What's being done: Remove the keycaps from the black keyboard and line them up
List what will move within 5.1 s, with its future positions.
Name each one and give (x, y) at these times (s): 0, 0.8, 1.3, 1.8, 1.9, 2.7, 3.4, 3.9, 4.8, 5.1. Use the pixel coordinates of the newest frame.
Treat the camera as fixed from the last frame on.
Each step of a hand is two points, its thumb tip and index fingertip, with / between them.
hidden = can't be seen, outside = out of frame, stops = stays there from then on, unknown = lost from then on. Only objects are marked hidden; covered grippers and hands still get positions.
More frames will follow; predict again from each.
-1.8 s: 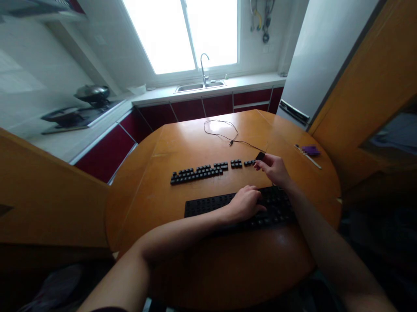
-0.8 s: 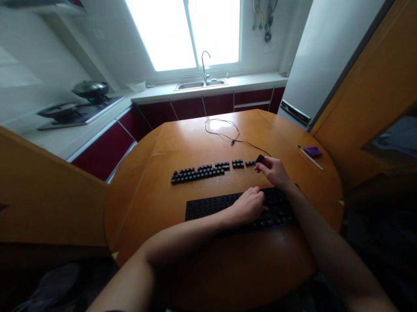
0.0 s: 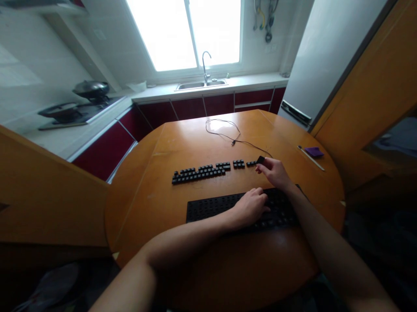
black wire keycap puller: (261, 160) (260, 161) (260, 161) (264, 157) (264, 157) (264, 157) (269, 155) (287, 158) (270, 188) (268, 188)
left hand: (270, 210)/(264, 206) (269, 205)/(265, 206) (267, 198)/(266, 196) (232, 172)/(234, 167) (231, 172)/(232, 170) (229, 173)/(229, 171) (215, 187)/(215, 180) (202, 238)/(211, 209) (253, 201)/(257, 197) (263, 187)/(264, 192)
right hand: (255, 165)/(257, 168) (255, 165)/(257, 168) (255, 165)/(256, 168) (260, 161)/(260, 164) (260, 161)/(260, 164) (260, 162)/(260, 165) (264, 159)/(263, 161) (280, 162)/(278, 165) (270, 193)/(267, 197) (269, 191)/(268, 194)

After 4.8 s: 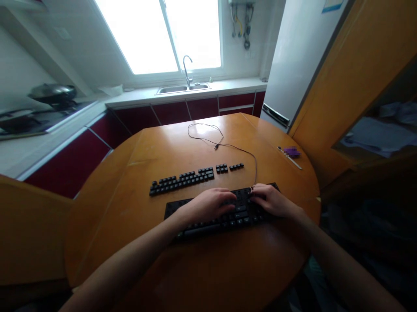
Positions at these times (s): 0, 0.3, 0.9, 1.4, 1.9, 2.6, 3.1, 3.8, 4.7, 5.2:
black wire keycap puller: (251, 192) (251, 191) (249, 183) (242, 163) (243, 165) (247, 162) (247, 162) (258, 189) (251, 163) (243, 164)
black keycap: hidden hidden hidden (239, 173) (241, 179) (219, 176) (218, 175) hidden hidden hidden
left hand: (234, 207)/(239, 203) (245, 191)/(248, 197) (242, 183)/(247, 184) (240, 177)/(239, 173) (242, 182)/(244, 178) (220, 177)/(220, 175) (219, 177)/(219, 175) (221, 170)/(221, 171) (242, 179)/(242, 171) (240, 178)/(240, 171)
right hand: (252, 197)/(250, 201) (252, 195)/(250, 199) (250, 187)/(250, 191) (239, 168)/(239, 170) (241, 171)/(241, 174) (244, 166)/(245, 171) (244, 166)/(245, 171) (258, 194)/(258, 199) (249, 168)/(246, 171) (242, 169)/(240, 170)

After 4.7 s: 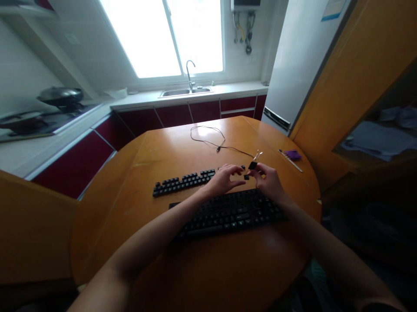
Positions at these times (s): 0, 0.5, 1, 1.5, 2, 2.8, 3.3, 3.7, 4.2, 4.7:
black wire keycap puller: (253, 166) (245, 166) (245, 168) (252, 165) (252, 165) (265, 180) (264, 194) (262, 180) (243, 168) (244, 169)
black keycap: (246, 177) (241, 178) (242, 182) (227, 177) (225, 177) hidden hidden hidden hidden hidden
black keycap: hidden hidden hidden hidden hidden hidden hidden (259, 192) (238, 176) (242, 180)
left hand: (244, 182)/(243, 174) (241, 180)/(242, 173) (244, 185)/(244, 179) (229, 178)/(228, 175) (227, 179)/(226, 175) (226, 178)/(225, 173) (230, 174)/(231, 173) (232, 174)/(234, 173) (239, 179)/(238, 172) (241, 183)/(244, 179)
right hand: (250, 171)/(248, 174) (244, 172)/(242, 173) (244, 174)/(244, 178) (249, 169)/(249, 175) (249, 169)/(249, 175) (262, 184)/(261, 186) (263, 197)/(262, 202) (260, 183)/(260, 188) (241, 171)/(238, 172) (242, 174)/(240, 175)

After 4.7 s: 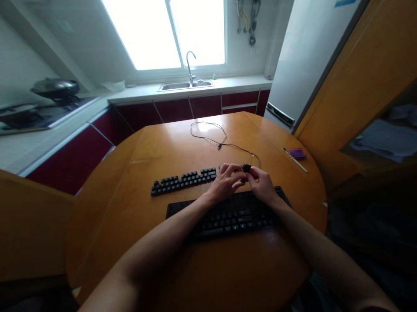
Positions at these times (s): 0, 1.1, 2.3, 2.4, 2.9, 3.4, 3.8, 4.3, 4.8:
black wire keycap puller: (247, 168) (254, 167) (272, 162) (280, 163) (279, 194) (275, 185) (257, 165) (248, 165) (249, 168)
black keycap: (244, 180) (230, 176) hidden hidden hidden hidden hidden hidden hidden
black keycap: hidden hidden hidden hidden hidden hidden (251, 177) (242, 175) (244, 177)
left hand: (243, 183)/(247, 178) (232, 178)/(232, 174) (233, 175)/(232, 166) (233, 174)/(233, 166) (233, 173)/(235, 167) (233, 173)/(235, 168) (243, 178)/(242, 170) (242, 178)/(243, 172) (242, 180)/(246, 175)
right hand: (245, 174)/(243, 175) (250, 171)/(250, 177) (267, 167)/(265, 169) (273, 169)/(271, 170) (276, 198)/(274, 202) (273, 190)/(274, 197) (255, 171)/(253, 174) (246, 171)/(244, 172) (246, 173)/(244, 173)

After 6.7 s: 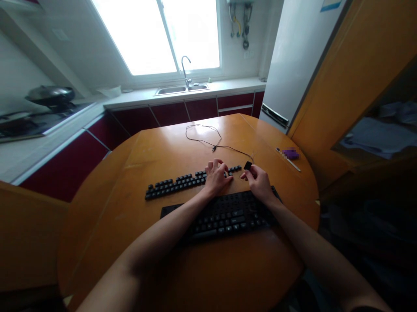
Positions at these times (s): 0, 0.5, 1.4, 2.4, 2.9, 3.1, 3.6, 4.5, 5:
black wire keycap puller: (248, 166) (255, 163) (272, 188) (242, 164) (244, 164) (256, 158) (255, 159) (266, 160) (283, 189)
left hand: (231, 177)/(227, 172) (232, 176)/(227, 171) (232, 172)/(231, 169) (239, 177)/(238, 169) (241, 178)/(241, 174) (239, 175)/(238, 172) (237, 178)/(236, 172) (237, 175)/(234, 164) (237, 170)/(236, 164)
right hand: (245, 170)/(244, 175) (251, 168)/(250, 171) (272, 193)/(273, 198) (241, 169)/(240, 171) (244, 168)/(242, 171) (252, 162)/(250, 167) (252, 162)/(250, 167) (260, 164)/(258, 167) (279, 194)/(278, 197)

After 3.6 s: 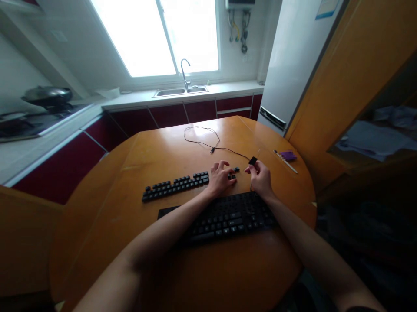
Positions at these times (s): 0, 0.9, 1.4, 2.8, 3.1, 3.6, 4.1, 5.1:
black wire keycap puller: (253, 161) (263, 162) (280, 191) (278, 178) (246, 168) (245, 165) (246, 166) (254, 162)
black keycap: hidden hidden hidden (270, 189) (242, 176) (241, 176) (243, 178) (236, 174)
left hand: (235, 180)/(234, 174) (235, 177)/(232, 166) (235, 172)/(234, 166) (237, 173)/(238, 169) (244, 180)/(245, 172) (244, 178)/(241, 174) (244, 180)/(244, 176) (239, 178)/(237, 171)
right hand: (250, 164)/(248, 169) (258, 166)/(256, 169) (277, 196)/(275, 199) (272, 182)/(270, 185) (246, 170)/(243, 173) (242, 170)/(242, 172) (244, 171)/(244, 175) (252, 167)/(252, 172)

